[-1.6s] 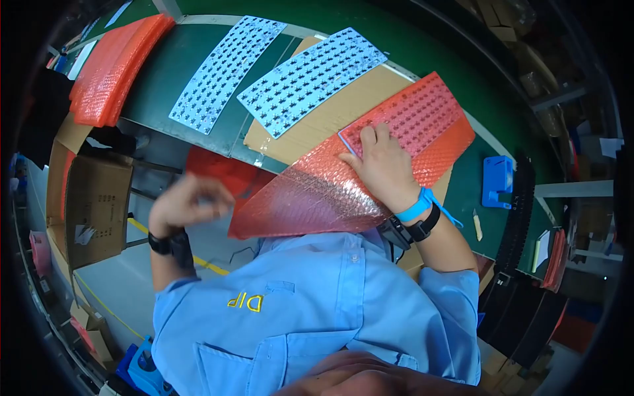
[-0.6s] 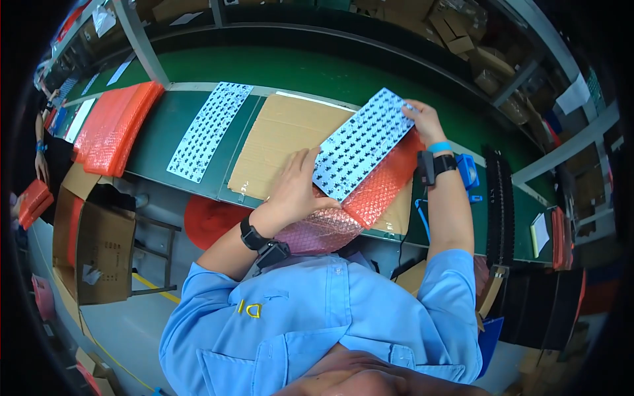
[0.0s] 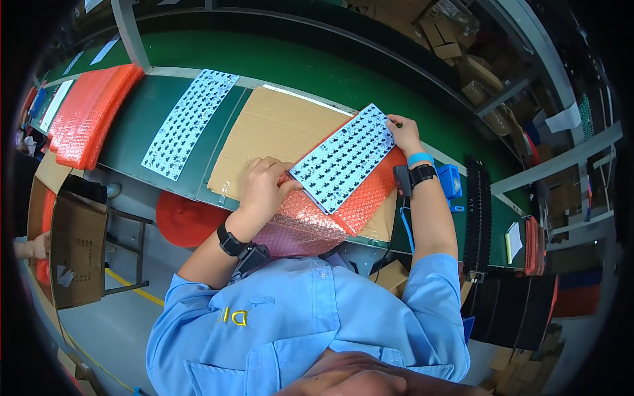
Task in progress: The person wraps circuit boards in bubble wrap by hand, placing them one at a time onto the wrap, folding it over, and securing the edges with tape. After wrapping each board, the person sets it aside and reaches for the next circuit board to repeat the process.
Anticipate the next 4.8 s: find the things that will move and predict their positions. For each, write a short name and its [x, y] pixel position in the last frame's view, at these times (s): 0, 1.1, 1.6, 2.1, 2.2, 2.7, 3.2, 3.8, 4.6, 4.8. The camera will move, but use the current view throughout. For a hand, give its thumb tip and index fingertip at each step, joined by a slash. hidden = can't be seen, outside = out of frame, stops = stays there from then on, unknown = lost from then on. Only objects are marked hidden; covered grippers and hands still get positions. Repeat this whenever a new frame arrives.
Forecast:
red bubble-wrapped bundle of boards: [362, 188] [459, 186] [374, 138] [338, 171] [336, 170] [337, 171] [341, 176] [339, 197] [353, 193] [351, 193]
white keyboard circuit board: [345, 158] [463, 137] [381, 123] [333, 157] [331, 158] [332, 157] [333, 161] hidden hidden hidden
white keyboard circuit board: [189, 122] [189, 122] [189, 122] [189, 122] [189, 122] [193, 119] [271, 114] [328, 157] [327, 162] [329, 162]
long red bubble wrap strip: [297, 230] [277, 202] [259, 247] [231, 250] [229, 248] [266, 243] stops
left hand: [297, 185]/[290, 166] [203, 225]/[203, 223] [195, 284]/[211, 285] [197, 278]/[212, 271] [196, 275]/[211, 270] [177, 158]/[153, 137] [241, 188]/[210, 148] [271, 191]/[267, 169] [271, 188]/[269, 173] [274, 186]/[268, 168]
right hand: [385, 121]/[386, 117] [540, 119]/[530, 95] [394, 122]/[397, 110] [292, 204]/[300, 173] [291, 204]/[298, 175] [288, 201]/[298, 176] [327, 142]/[319, 130] [359, 168]/[341, 148] [360, 132]/[378, 125] [364, 117]/[373, 120]

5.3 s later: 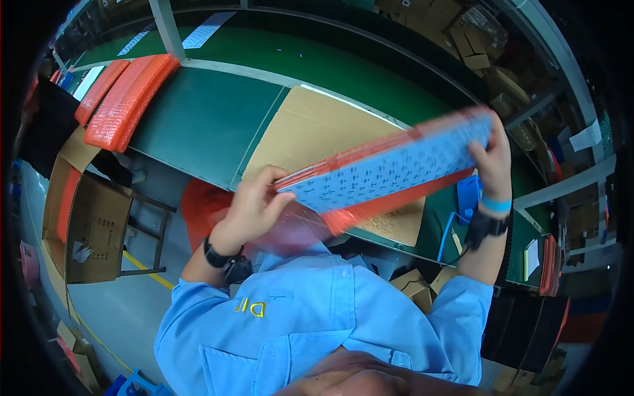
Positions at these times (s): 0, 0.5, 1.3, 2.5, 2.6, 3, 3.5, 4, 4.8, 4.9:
red bubble-wrapped bundle of boards: [386, 173] [356, 204] [362, 202] [467, 188] [476, 183] [405, 168] [380, 167] [382, 162] stops
white keyboard circuit board: [391, 168] [362, 217] [369, 220] [477, 171] [485, 167] [437, 159] [380, 153] stops
long red bubble wrap strip: [292, 230] [292, 230] [292, 230] [253, 197] [261, 194] [289, 230] [282, 239] [318, 221] stops
left hand: [296, 200]/[290, 186] [262, 210]/[255, 201] [263, 212]/[250, 202] [168, 213]/[170, 207] [172, 216]/[175, 210] [237, 248]/[249, 243] [236, 259]/[246, 258] [300, 139]/[294, 114] [311, 171]/[305, 122] [314, 128]/[304, 92]
right hand: [468, 143]/[468, 122] [409, 219]/[419, 201] [403, 222]/[427, 194] [565, 197]/[568, 173] [560, 182]/[562, 162] [377, 148]/[386, 132] [325, 181]/[341, 155] [324, 186]/[338, 159] [327, 182]/[335, 160] [325, 183]/[334, 164]

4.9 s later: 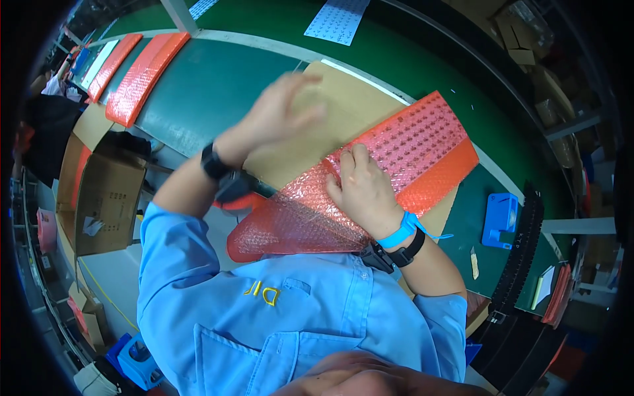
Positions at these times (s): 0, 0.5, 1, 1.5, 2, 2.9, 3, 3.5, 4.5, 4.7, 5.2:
red bubble-wrapped bundle of boards: [404, 158] [408, 152] [418, 186] [396, 182] [405, 187] [414, 181] [421, 182] [525, 194] [412, 167] [408, 162] [412, 159]
white keyboard circuit board: [402, 146] [399, 139] [403, 175] hidden hidden hidden hidden hidden hidden hidden hidden
white keyboard circuit board: [337, 19] [358, 15] [451, 130] [399, 146] [395, 152] [396, 153] [404, 151] [527, 172] [394, 155] [391, 149] [408, 148]
white keyboard circuit board: [203, 7] [203, 7] [203, 7] [203, 7] [203, 7] [203, 7] [203, 7] [203, 7] [203, 7] [203, 7] [320, 14]
long red bubble wrap strip: [282, 228] [282, 228] [282, 228] [282, 228] [282, 228] [282, 228] [282, 228] [331, 193] [286, 228] [281, 229] [316, 225]
left hand: [324, 115]/[316, 71] [361, 44]/[330, 22] [249, 150]/[334, 128] [319, 164]/[324, 140] [330, 169]/[332, 150] [333, 169]/[327, 151] [334, 169]/[328, 148] [281, 225]/[282, 207] [223, 252]/[237, 251] [214, 245]/[225, 244] [324, 44]/[294, 18]
right hand: [334, 179]/[346, 158] [320, 178]/[336, 160] [445, 94]/[500, 85] [438, 115]/[447, 103] [440, 116]/[445, 103] [442, 112]/[443, 111] [455, 107]/[450, 101] unknown

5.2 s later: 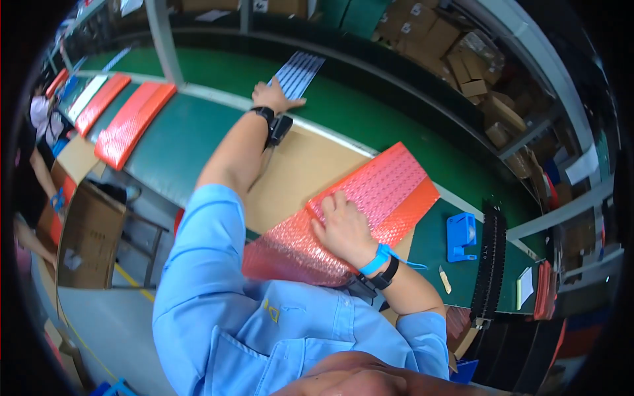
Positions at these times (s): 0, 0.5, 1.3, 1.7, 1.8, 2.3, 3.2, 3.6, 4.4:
red bubble-wrapped bundle of boards: [376, 200] [381, 201] [359, 203] [395, 207] [394, 223] [353, 255] [364, 259] [363, 259] [367, 196]
white keyboard circuit board: [371, 188] [374, 188] [356, 193] hidden hidden hidden hidden hidden [365, 184]
white keyboard circuit board: [296, 76] [269, 105] [217, 148] stops
left hand: [298, 104]/[273, 79] [236, 136]/[221, 106] [311, 207]/[309, 189] [308, 237]/[306, 219] [302, 244]/[298, 225] [262, 254]/[260, 230] [256, 260]/[245, 226] [258, 260]/[245, 226] [320, 190]/[310, 191]
right hand: [316, 222]/[331, 207] [312, 219]/[325, 208] [399, 139]/[406, 150] [469, 153]/[466, 152] [493, 201]/[485, 182] [432, 283]/[426, 257] [391, 275]/[407, 278] [391, 274]/[413, 273] [410, 157]/[417, 141]

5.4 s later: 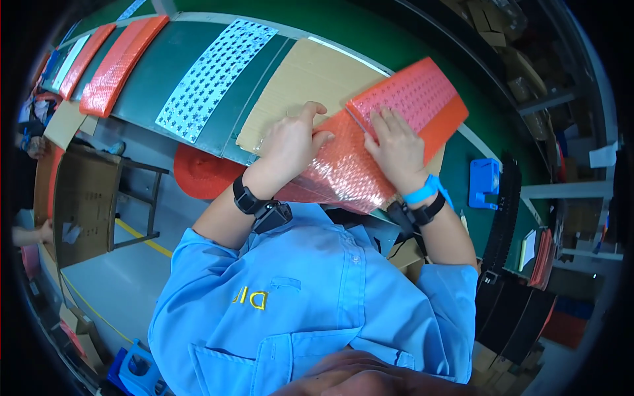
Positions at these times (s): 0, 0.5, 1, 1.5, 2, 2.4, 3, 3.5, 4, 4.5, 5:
red bubble-wrapped bundle of boards: [408, 109] [430, 102] [429, 102] [429, 102] [429, 102] [429, 102] [423, 103] [427, 104] [431, 105] [404, 126] [397, 126]
white keyboard circuit board: [404, 99] [425, 92] [424, 91] [424, 91] [424, 91] [424, 91] [420, 90] [423, 91] [427, 93] [405, 106] [402, 99]
small cream utility knife: [464, 223] [464, 223] [458, 216] [459, 210] [344, 150] [449, 208] [460, 208] stops
long red bubble wrap strip: [332, 183] [345, 191] [325, 178] [336, 189] [322, 193] [331, 189] [317, 189] [256, 160] [306, 174] [321, 180] [354, 187]
left hand: [327, 136]/[320, 113] [325, 159]/[333, 142] [307, 150]/[325, 128] [314, 152]/[341, 121] [313, 161]/[345, 120] [318, 161]/[329, 119] [305, 174]/[285, 159] [247, 148]/[257, 140] [322, 137]/[335, 134] [320, 146]/[336, 137] [356, 178]/[368, 153]
right hand: [371, 133]/[376, 112] [409, 149]/[416, 127] [457, 222]/[461, 221] [458, 208]/[458, 205] [351, 168]/[349, 156] [443, 220]/[446, 209] [349, 126]/[354, 98] unknown

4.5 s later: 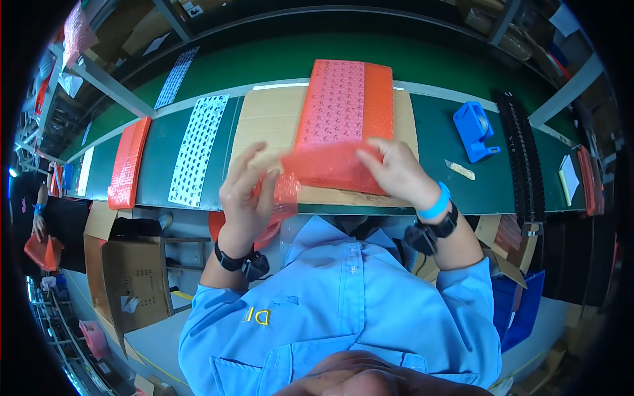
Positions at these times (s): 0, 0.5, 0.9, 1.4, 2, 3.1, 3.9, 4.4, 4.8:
red bubble-wrapped bundle of boards: [345, 121] [352, 123] [359, 121] [362, 121] [352, 123] [385, 141] [160, 187] [106, 168] [83, 197]
white keyboard circuit board: [334, 104] [341, 98] [344, 97] [346, 94] [339, 99] [400, 108] hidden hidden hidden
long red bubble wrap strip: [277, 201] [329, 196] [328, 205] [328, 206] [337, 204] hidden [203, 246] [149, 209] [216, 222]
left hand: [272, 174]/[276, 162] [335, 187]/[336, 160] [333, 181]/[335, 158] [333, 178]/[336, 156] [339, 181]/[335, 149] [342, 197]/[328, 153] [143, 238]/[150, 221] [99, 179]/[111, 173] [146, 243]/[178, 163]
right hand: [357, 167]/[362, 162] [454, 116]/[461, 120] [497, 128]/[491, 148] [509, 163]/[504, 171] [390, 171]/[418, 161] [432, 66]/[422, 68] [359, 137]/[334, 147] [355, 191]/[352, 195] [245, 227]/[226, 195]

